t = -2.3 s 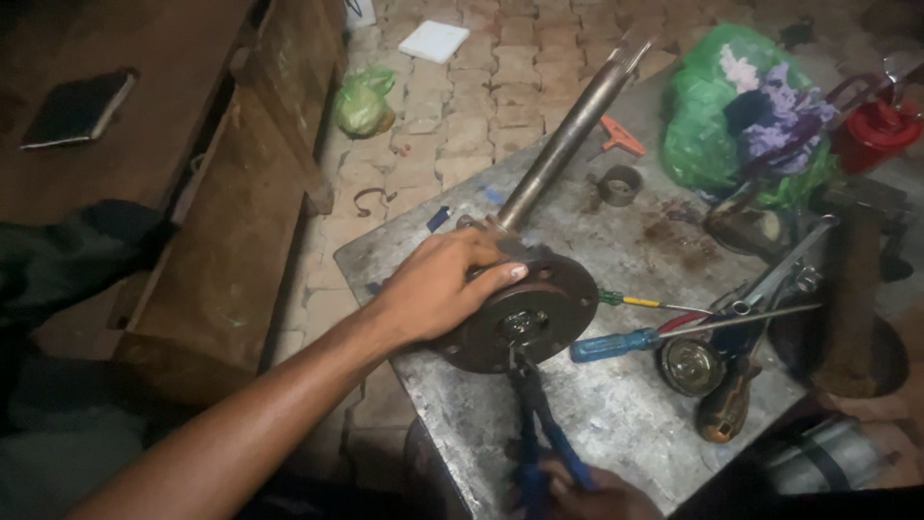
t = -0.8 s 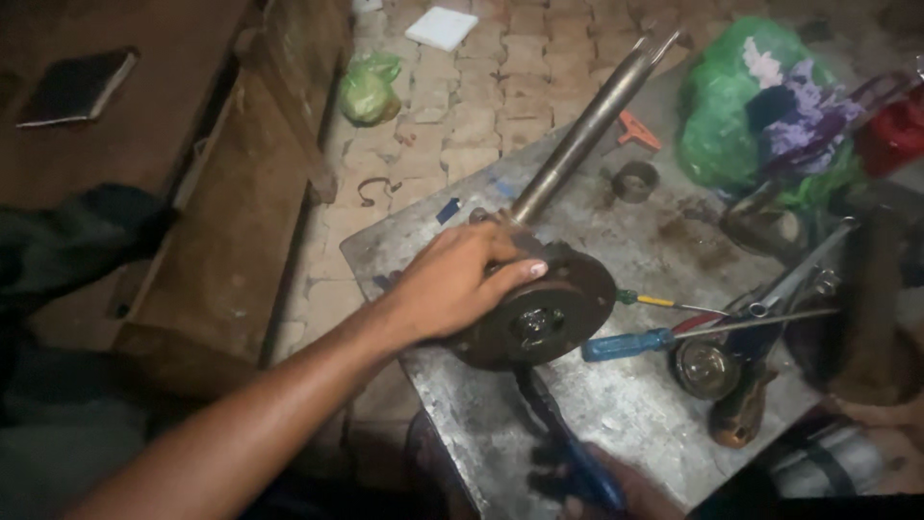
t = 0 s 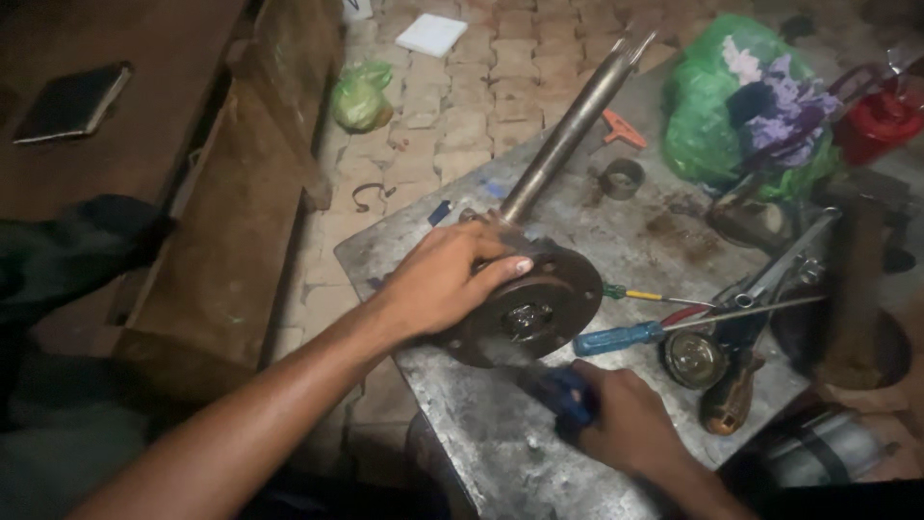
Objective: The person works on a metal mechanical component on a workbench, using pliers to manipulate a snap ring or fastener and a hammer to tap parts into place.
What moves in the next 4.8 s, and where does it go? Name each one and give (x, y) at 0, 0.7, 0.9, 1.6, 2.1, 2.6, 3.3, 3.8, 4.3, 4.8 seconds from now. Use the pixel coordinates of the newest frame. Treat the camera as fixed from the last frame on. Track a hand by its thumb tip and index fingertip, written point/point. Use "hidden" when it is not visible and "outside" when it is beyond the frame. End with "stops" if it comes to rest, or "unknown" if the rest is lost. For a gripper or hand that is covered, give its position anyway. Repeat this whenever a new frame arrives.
blue-handled pliers: (556, 389) (557, 441) (573, 417) (571, 471) (606, 399) (572, 406) (547, 433) (586, 299) (483, 265) (443, 219)
left hand: (525, 268)/(516, 263) (523, 263)/(512, 260) (520, 261)/(511, 259) (528, 265)/(515, 264) (527, 265)/(516, 262) (530, 262)/(522, 260) (532, 275)/(524, 240) (566, 286)/(527, 218) (506, 235)/(519, 261) (464, 195)/(476, 219)
right hand: (573, 435)/(563, 384) (575, 468)/(562, 423) (574, 461)/(572, 415) (597, 470)/(584, 422) (627, 450)/(612, 403) (603, 459)/(591, 395) (573, 448)/(558, 414) (575, 404)/(574, 312) (695, 217)/(681, 193) (756, 262)/(786, 242)

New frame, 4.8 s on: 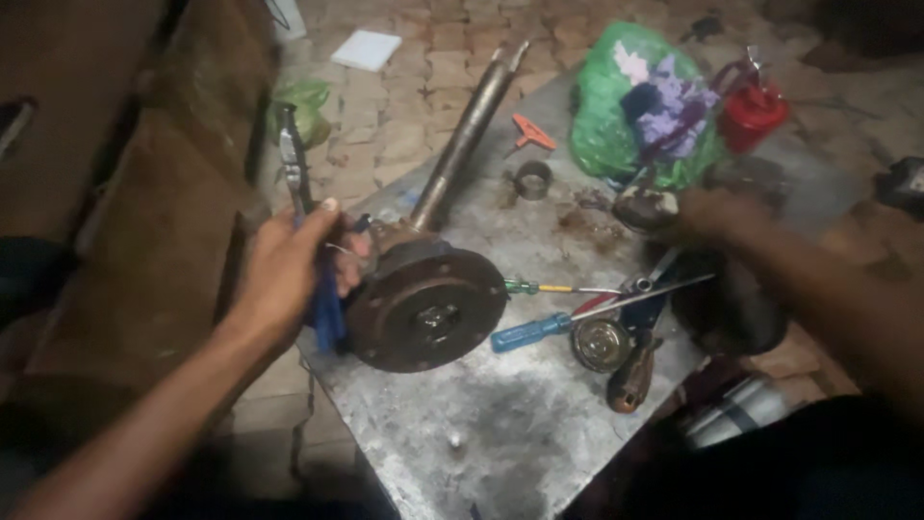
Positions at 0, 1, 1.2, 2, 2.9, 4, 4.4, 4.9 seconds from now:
blue-handled pliers: (309, 231) (282, 229) (261, 227) (307, 357) (337, 368) (351, 361) (354, 351) (359, 346)
wooden-handled hammer: (739, 253) (716, 244) (742, 250) (764, 224) (580, 339) (464, 432) (435, 489) (424, 491)
left hand: (327, 205)/(348, 227) (315, 242)/(315, 221) (291, 250)/(291, 233) (287, 386)/(287, 385) (325, 395)/(304, 345) (305, 376)/(299, 368) (313, 367)/(307, 350) (320, 352)/(316, 332)
right hand: (653, 240)/(680, 219) (699, 204)/(701, 180) (740, 207)/(724, 178) (719, 185)/(728, 151) (571, 360)/(579, 300) (461, 486)/(436, 415) (441, 502)/(421, 452) (440, 514)/(426, 445)

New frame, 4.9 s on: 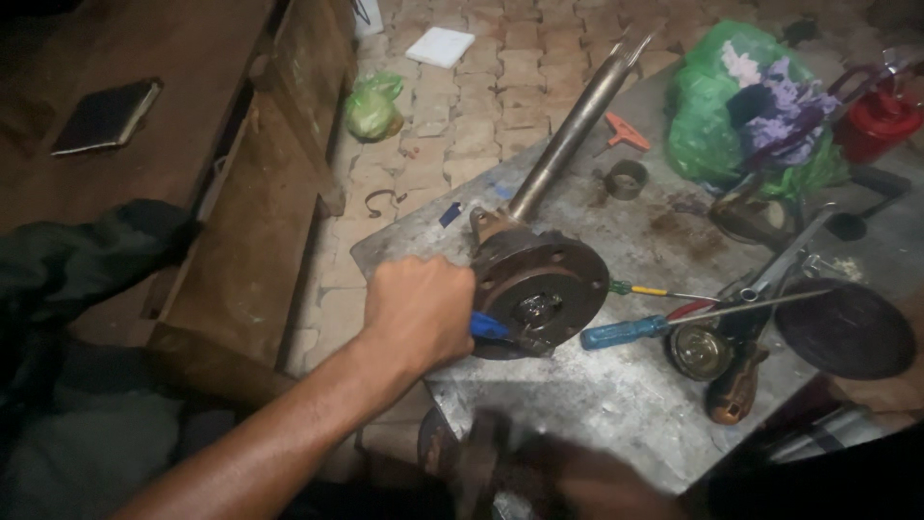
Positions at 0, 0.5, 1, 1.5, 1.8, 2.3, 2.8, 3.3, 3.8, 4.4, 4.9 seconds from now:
blue-handled pliers: (484, 326) (486, 334) (489, 323) (496, 329) (493, 337) (501, 331) (446, 327) (405, 315) (407, 311) (394, 335) (487, 347)
wooden-handled hammer: (527, 477) (559, 454) (571, 436) (519, 503) (566, 449) (578, 455) (591, 446) (604, 394) (602, 407) (741, 287) (730, 318)
left hand: (448, 328)/(444, 309) (449, 323)/(449, 312) (452, 320)/(451, 314) (458, 317)/(457, 313) (456, 317)/(455, 316) (463, 310)/(458, 311) (404, 326)/(393, 317) (364, 308)/(351, 300) (367, 308)/(355, 301) (349, 329)/(342, 320) (475, 352)/(460, 333)
right hand: (548, 499)/(529, 432) (554, 480)/(531, 440) (579, 477)/(552, 412) (566, 501)/(529, 446) (571, 484)/(547, 435) (577, 468)/(561, 429) (586, 483)/(572, 417) (574, 427)/(562, 385) (598, 433)/(575, 396) (713, 288)/(707, 235) (719, 297)/(730, 282)

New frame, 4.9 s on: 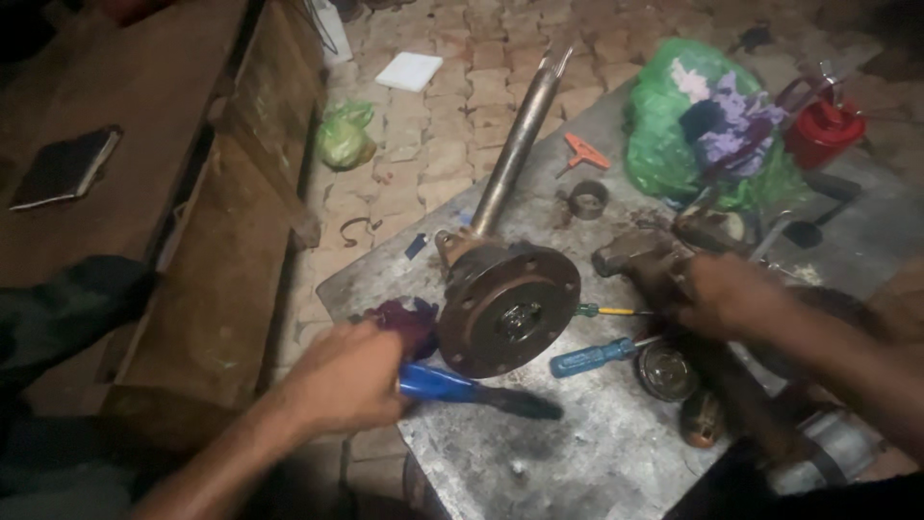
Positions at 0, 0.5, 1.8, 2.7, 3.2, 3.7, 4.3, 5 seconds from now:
blue-handled pliers: (440, 384) (588, 396) (576, 398) (522, 392) (483, 406) (525, 462) (544, 453) (538, 429)
left hand: (428, 392)/(414, 371) (546, 478)/(561, 393) (464, 312)/(465, 259) (455, 313)/(462, 262) (453, 315)/(470, 269) (454, 308)/(468, 265) (443, 307)/(454, 267) (440, 303)/(453, 265)
right hand: (679, 313)/(690, 296) (542, 423)/(529, 407) (598, 416)/(541, 404) (523, 409)/(498, 421) (487, 407)/(457, 406) (514, 491)/(494, 464) (555, 480)/(545, 426) (540, 487)/(519, 427)

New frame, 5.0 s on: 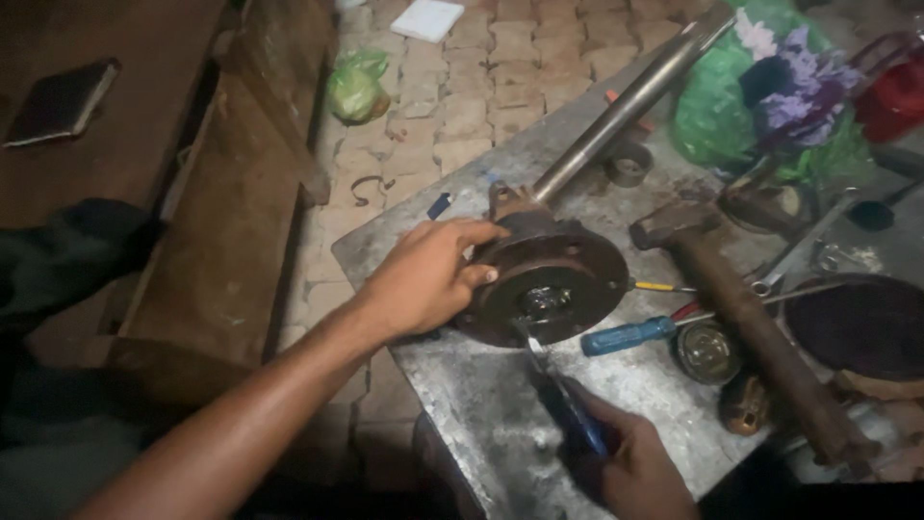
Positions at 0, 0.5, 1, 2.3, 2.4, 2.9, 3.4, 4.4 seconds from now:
blue-handled pliers: (573, 412) (559, 470) (532, 421) (545, 410) (556, 409) (535, 437) (552, 426) (596, 360)
right hand: (574, 471)/(553, 408) (571, 494)/(541, 442) (546, 485)/(504, 434) (568, 432)/(546, 422) (581, 439)/(560, 429) (532, 463)/(517, 440) (553, 478)/(530, 440) (644, 398)/(625, 342)

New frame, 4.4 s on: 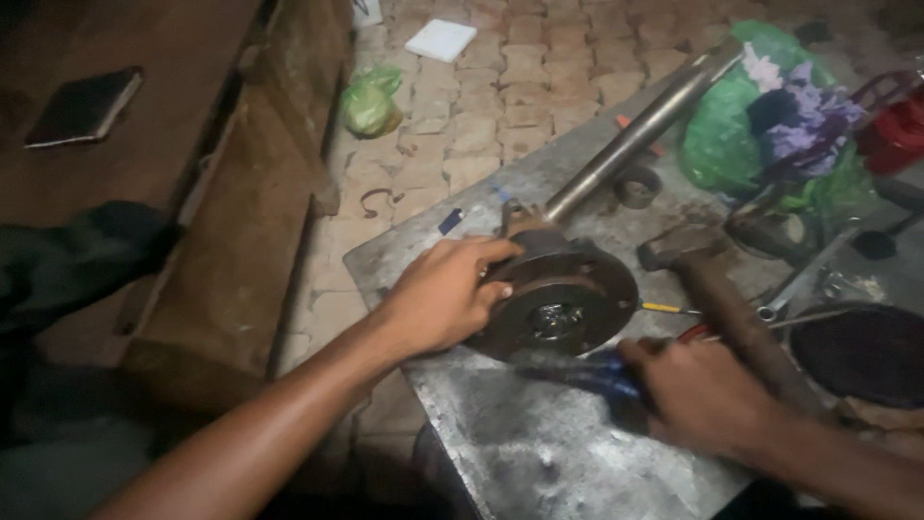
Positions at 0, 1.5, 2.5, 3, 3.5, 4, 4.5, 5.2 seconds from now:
blue-handled pliers: (599, 376) (583, 416) (592, 411) (566, 467) (600, 419) (572, 448) (607, 427) (575, 414)
right hand: (647, 415)/(628, 358) (593, 450)/(584, 416) (585, 466)/(582, 436) (580, 478)/(578, 429) (605, 467)/(594, 436) (591, 479)/(577, 436) (611, 464)/(599, 425) (572, 457)/(558, 443)

